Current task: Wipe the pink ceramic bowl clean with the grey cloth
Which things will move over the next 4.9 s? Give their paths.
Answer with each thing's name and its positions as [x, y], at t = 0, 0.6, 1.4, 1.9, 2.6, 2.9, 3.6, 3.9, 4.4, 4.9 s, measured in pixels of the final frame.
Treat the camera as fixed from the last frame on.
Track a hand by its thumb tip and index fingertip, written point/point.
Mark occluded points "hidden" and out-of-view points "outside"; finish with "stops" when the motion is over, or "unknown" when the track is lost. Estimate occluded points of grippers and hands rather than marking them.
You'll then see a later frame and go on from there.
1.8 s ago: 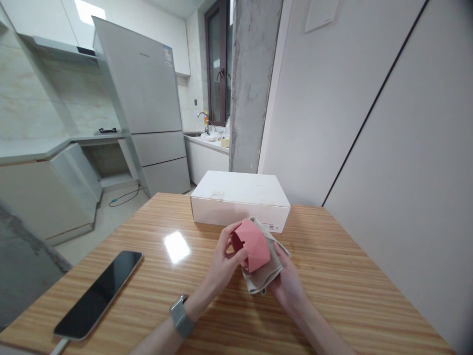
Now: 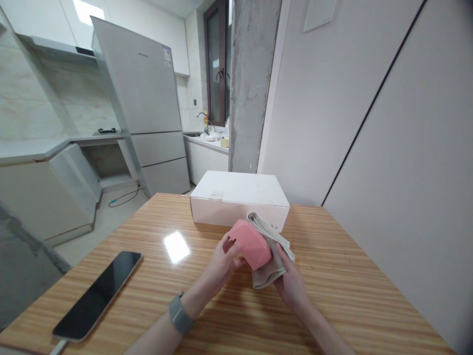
pink ceramic bowl: [250, 244] [253, 246] [250, 245] [257, 261] [256, 254] [252, 250] [247, 245] [246, 247] [256, 257] [244, 245]
grey cloth: [273, 257] [276, 252] [273, 256] [270, 238] [278, 252] [274, 253] [267, 261] [265, 256] [270, 237] [266, 256]
left hand: [241, 241]/[240, 227] [261, 274]/[240, 224] [256, 267]/[235, 226] [260, 286]/[256, 235] [261, 278]/[246, 227] [260, 270]/[240, 225] [253, 260]/[231, 224] [240, 240]/[239, 232] [266, 282]/[249, 231] [250, 254]/[233, 223]
right hand: [276, 242]/[266, 236] [277, 239]/[265, 234] [277, 238]/[265, 234] [271, 238]/[255, 237] [275, 236]/[261, 236] [272, 240]/[256, 237] [270, 245]/[256, 240] [266, 252]/[255, 244] [273, 235]/[258, 237] [278, 238]/[267, 224]

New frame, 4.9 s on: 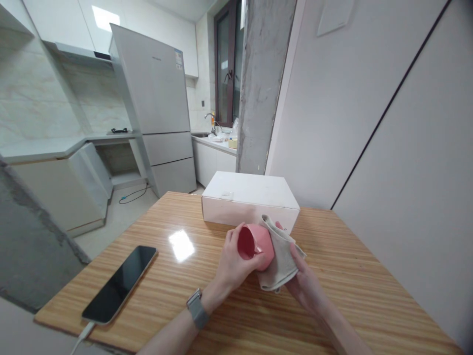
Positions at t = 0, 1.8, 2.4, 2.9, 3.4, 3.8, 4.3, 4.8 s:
pink ceramic bowl: [256, 246] [336, 261] [327, 262] stops
grey cloth: [279, 256] [358, 340] [369, 341] stops
left hand: [262, 254]/[245, 223] [365, 285]/[331, 238] [258, 299]/[253, 320] [257, 310]/[249, 332] stops
right hand: [291, 240]/[279, 225] [368, 312]/[366, 284] [270, 310]/[274, 338] [264, 320]/[270, 347] [264, 319]/[270, 349] [264, 319]/[268, 350] [263, 320]/[268, 351] [263, 319]/[265, 348]

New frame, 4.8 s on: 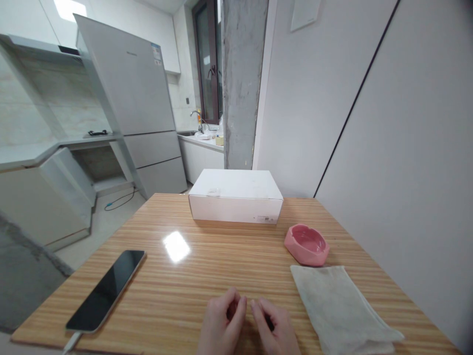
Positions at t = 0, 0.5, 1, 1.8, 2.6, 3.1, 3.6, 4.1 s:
left hand: [246, 296]/[238, 319] [245, 296]/[238, 317] [245, 296]/[238, 317] [248, 296]/[244, 319] [248, 299]/[247, 322] stops
right hand: [250, 303]/[253, 328] [249, 302]/[254, 327] [249, 304]/[255, 329] [249, 301]/[250, 322] stops

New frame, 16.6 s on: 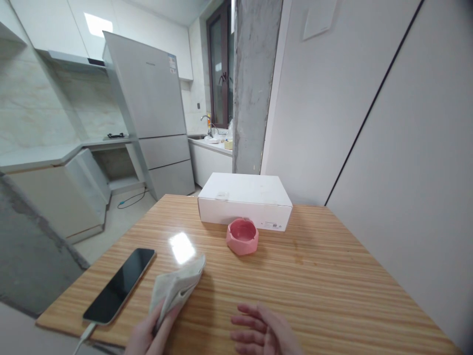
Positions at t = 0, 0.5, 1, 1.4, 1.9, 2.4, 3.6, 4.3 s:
pink ceramic bowl: [242, 237] [242, 237] [244, 234] [254, 241] [241, 260] [241, 252] [237, 254] [248, 242]
grey cloth: [175, 285] [277, 304] [287, 248] [274, 228] [257, 250] [254, 245] [252, 257] [264, 244]
left hand: [177, 313]/[185, 295] [280, 345]/[290, 323] [253, 250]/[244, 222] [251, 238]/[246, 222] [239, 231]/[249, 237] [242, 231]/[244, 233] [239, 228]/[255, 238] [242, 234]/[256, 230]
right hand: [259, 301]/[241, 310] [280, 292]/[265, 292] [293, 239]/[289, 236] [273, 227]/[267, 224] [260, 273]/[251, 253] [247, 262]/[240, 241] [250, 276]/[239, 256] [258, 264]/[248, 247]

